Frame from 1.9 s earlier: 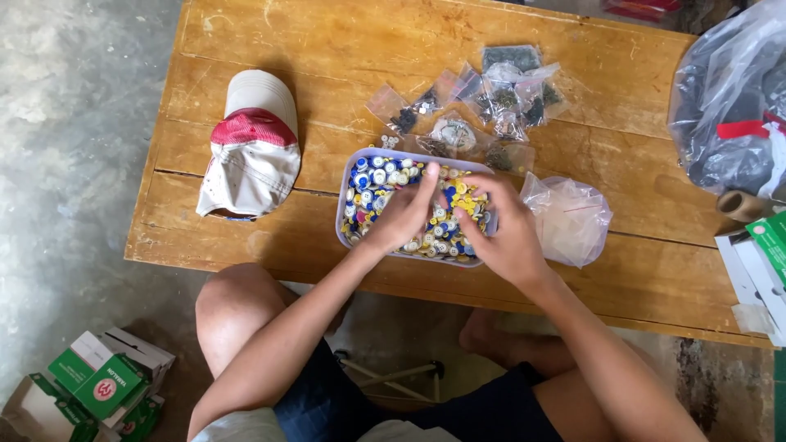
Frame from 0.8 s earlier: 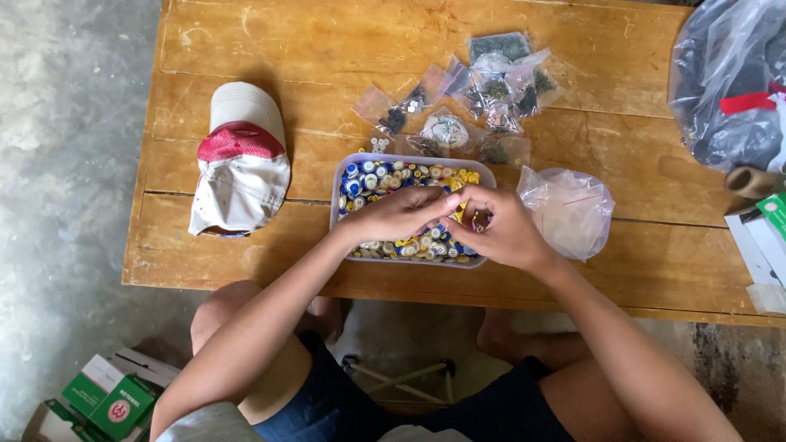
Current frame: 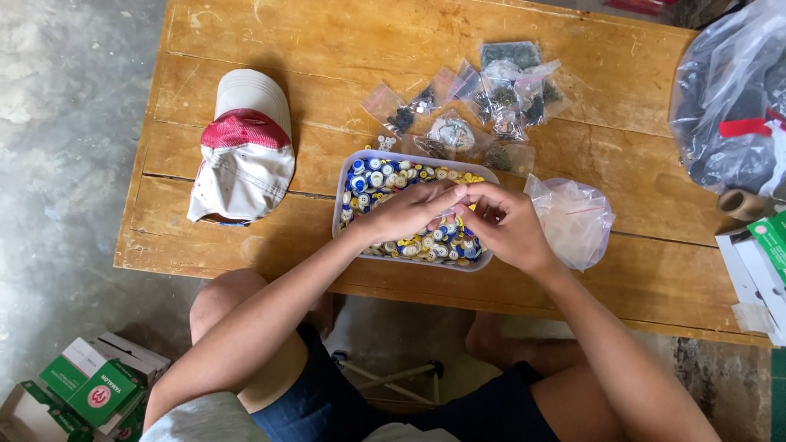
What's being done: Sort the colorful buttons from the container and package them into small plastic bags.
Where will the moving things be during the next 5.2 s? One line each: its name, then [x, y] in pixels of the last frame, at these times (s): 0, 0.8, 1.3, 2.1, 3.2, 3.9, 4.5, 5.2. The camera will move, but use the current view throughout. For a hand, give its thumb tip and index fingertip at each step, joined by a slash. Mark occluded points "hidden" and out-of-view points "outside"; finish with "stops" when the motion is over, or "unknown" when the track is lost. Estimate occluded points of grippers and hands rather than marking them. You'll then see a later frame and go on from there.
small clear zip bag: [452, 206] [423, 183] [419, 195] [426, 200] [440, 208] [446, 209] [409, 163] [424, 170]
left hand: [462, 186]/[468, 198] [433, 206]/[439, 161] [426, 219]/[432, 186] [428, 223]/[433, 193] [442, 228]/[445, 197] [451, 222]/[459, 190] [397, 131]/[424, 141] [421, 145]/[437, 158]
right hand: [459, 209]/[457, 199] [463, 218]/[458, 196] [465, 224]/[466, 204] [458, 226]/[460, 212] [452, 210]/[454, 203] [457, 203]/[453, 195] [463, 209]/[459, 202] [453, 210]/[452, 203]

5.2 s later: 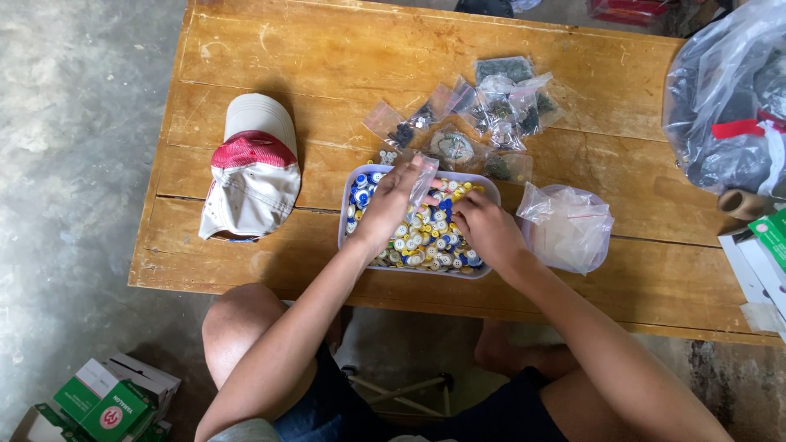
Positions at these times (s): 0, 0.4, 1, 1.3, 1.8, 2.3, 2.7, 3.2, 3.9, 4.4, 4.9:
small clear zip bag: [422, 180] [425, 185] [425, 188] [431, 199] [431, 199] [434, 191] [408, 183] [415, 188] [437, 197] [445, 206] [445, 197]
left hand: [417, 156]/[434, 169] [425, 161]/[435, 173] [445, 182]/[434, 178] [449, 196]/[438, 184] [439, 214]/[440, 182] [447, 201]/[449, 179] [397, 158]/[427, 159] [404, 157]/[433, 167] [458, 209]/[453, 174] [458, 216]/[465, 179] [460, 219]/[461, 179]
right hand: [453, 219]/[452, 212] [451, 222]/[450, 212] [452, 212]/[456, 206] [448, 214]/[453, 206] [465, 208]/[459, 200] [472, 185]/[466, 177] [465, 235]/[459, 222] [473, 235]/[468, 230] [473, 201]/[473, 190] [468, 196]/[462, 185] [470, 198]/[469, 187]

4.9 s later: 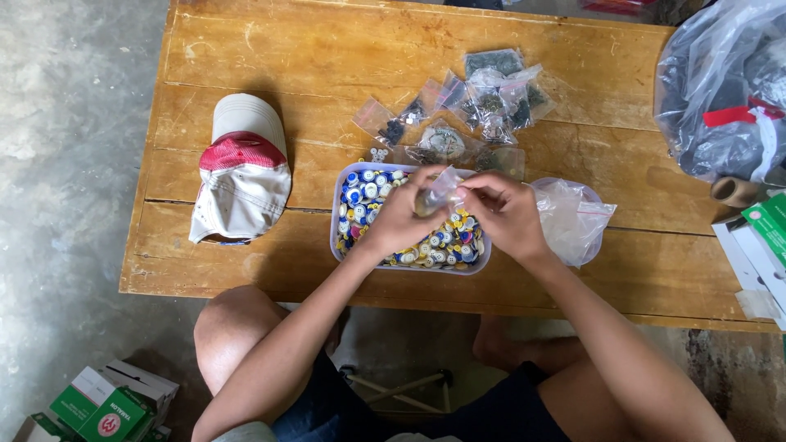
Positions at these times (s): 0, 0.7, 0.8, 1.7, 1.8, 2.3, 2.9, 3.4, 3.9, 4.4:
small clear zip bag: [437, 194] [405, 176] [401, 175] [409, 182] [408, 183] [410, 183] [412, 182] [414, 182] [416, 183] [426, 187]
left hand: [452, 216]/[453, 176] [428, 170]/[430, 167] [420, 165]/[419, 163] [411, 154]/[420, 157] [412, 156]/[425, 158] [417, 159]/[426, 160] [422, 161]/[429, 164] [424, 163]/[432, 166] [415, 159]/[426, 160] [447, 180]/[440, 166]
right hand: [462, 194]/[461, 183] [469, 195]/[463, 189] [473, 199]/[467, 194] [473, 197]/[464, 193] [473, 194]/[466, 192] [469, 207]/[466, 196] [466, 212]/[464, 196] [464, 213]/[467, 205] [461, 208]/[459, 197] [465, 195]/[462, 190]

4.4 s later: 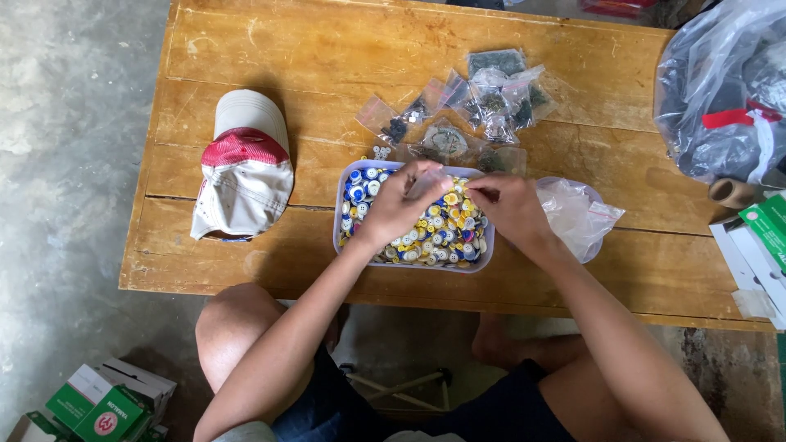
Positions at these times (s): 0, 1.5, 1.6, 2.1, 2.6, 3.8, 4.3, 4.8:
small clear zip bag: [429, 185] [439, 197] [439, 195] [464, 181] [457, 186] [381, 164] [390, 171] [391, 170]
left hand: [450, 179]/[443, 164] [459, 213]/[451, 178] [462, 210]/[446, 180] [460, 208]/[458, 191] [447, 211]/[466, 145] [385, 137]/[398, 145] [382, 138]/[405, 147] [382, 137]/[405, 147]
right hand: [467, 194]/[463, 189] [464, 198]/[454, 192] [463, 195]/[453, 190] [485, 175]/[490, 170] [472, 184]/[473, 173] [437, 215]/[427, 209] [391, 241]/[386, 224] [408, 221]/[393, 214]

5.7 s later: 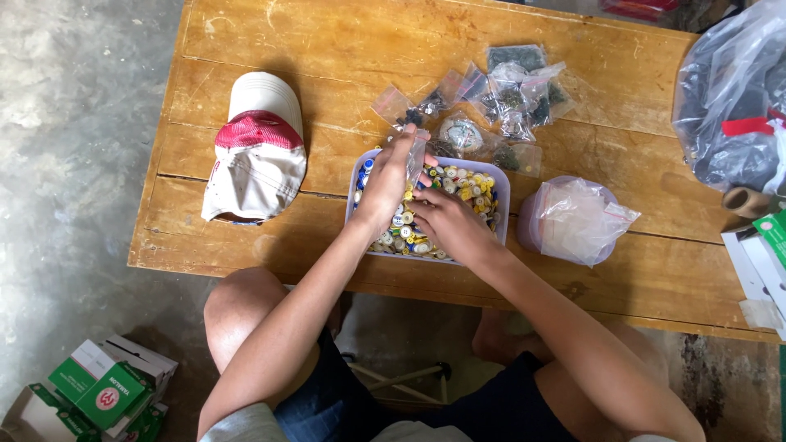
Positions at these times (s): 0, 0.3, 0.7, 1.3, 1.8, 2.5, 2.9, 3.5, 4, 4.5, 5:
small clear zip bag: [416, 161] [417, 161] [420, 163] [454, 184] [449, 172] [427, 169] [430, 170] [433, 172] [433, 171] [430, 170] [456, 185]
left hand: [410, 124]/[431, 138] [412, 125]/[432, 140] [421, 134]/[432, 148] [478, 206]/[479, 164] [474, 182]/[461, 144] [416, 132]/[439, 151] [426, 135]/[443, 153] [428, 137]/[443, 155] [428, 138]/[438, 150] [425, 143]/[440, 157] [477, 206]/[478, 162]
right hand: [416, 220]/[409, 207] [415, 222]/[408, 212] [432, 199]/[428, 194] [487, 169]/[484, 177] [495, 168]/[484, 156] [465, 200]/[461, 191] [481, 185]/[473, 180] [437, 217]/[434, 216] [442, 214]/[439, 217] [457, 186]/[455, 177] [480, 175]/[480, 164]

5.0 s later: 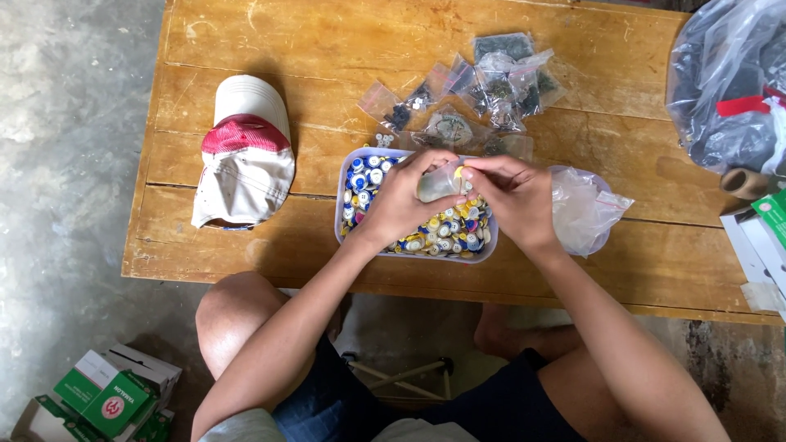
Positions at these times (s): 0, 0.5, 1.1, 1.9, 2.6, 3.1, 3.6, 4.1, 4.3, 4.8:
small clear zip bag: [440, 182] [438, 178] [411, 167] [405, 162] [412, 161] stops
yellow button: hidden hidden hidden hidden hidden hidden [433, 225] [452, 212] [446, 224] [439, 229]
left hand: [462, 201]/[460, 157] [461, 194]/[447, 154] [405, 136]/[407, 145] [416, 150]/[411, 146] [434, 158]/[422, 148] [437, 159]/[424, 153] [436, 161]/[422, 152] [435, 161]/[418, 146] [442, 164]/[421, 145] [442, 166]/[419, 148]
right hand: [464, 170]/[463, 158] [466, 170]/[457, 162] [439, 214]/[438, 211] [457, 209]/[454, 204] [444, 222]/[446, 220] [440, 221]/[441, 222] [436, 229]/[437, 226] [447, 218]/[446, 217] [446, 228]/[442, 226] [438, 235]/[441, 236]

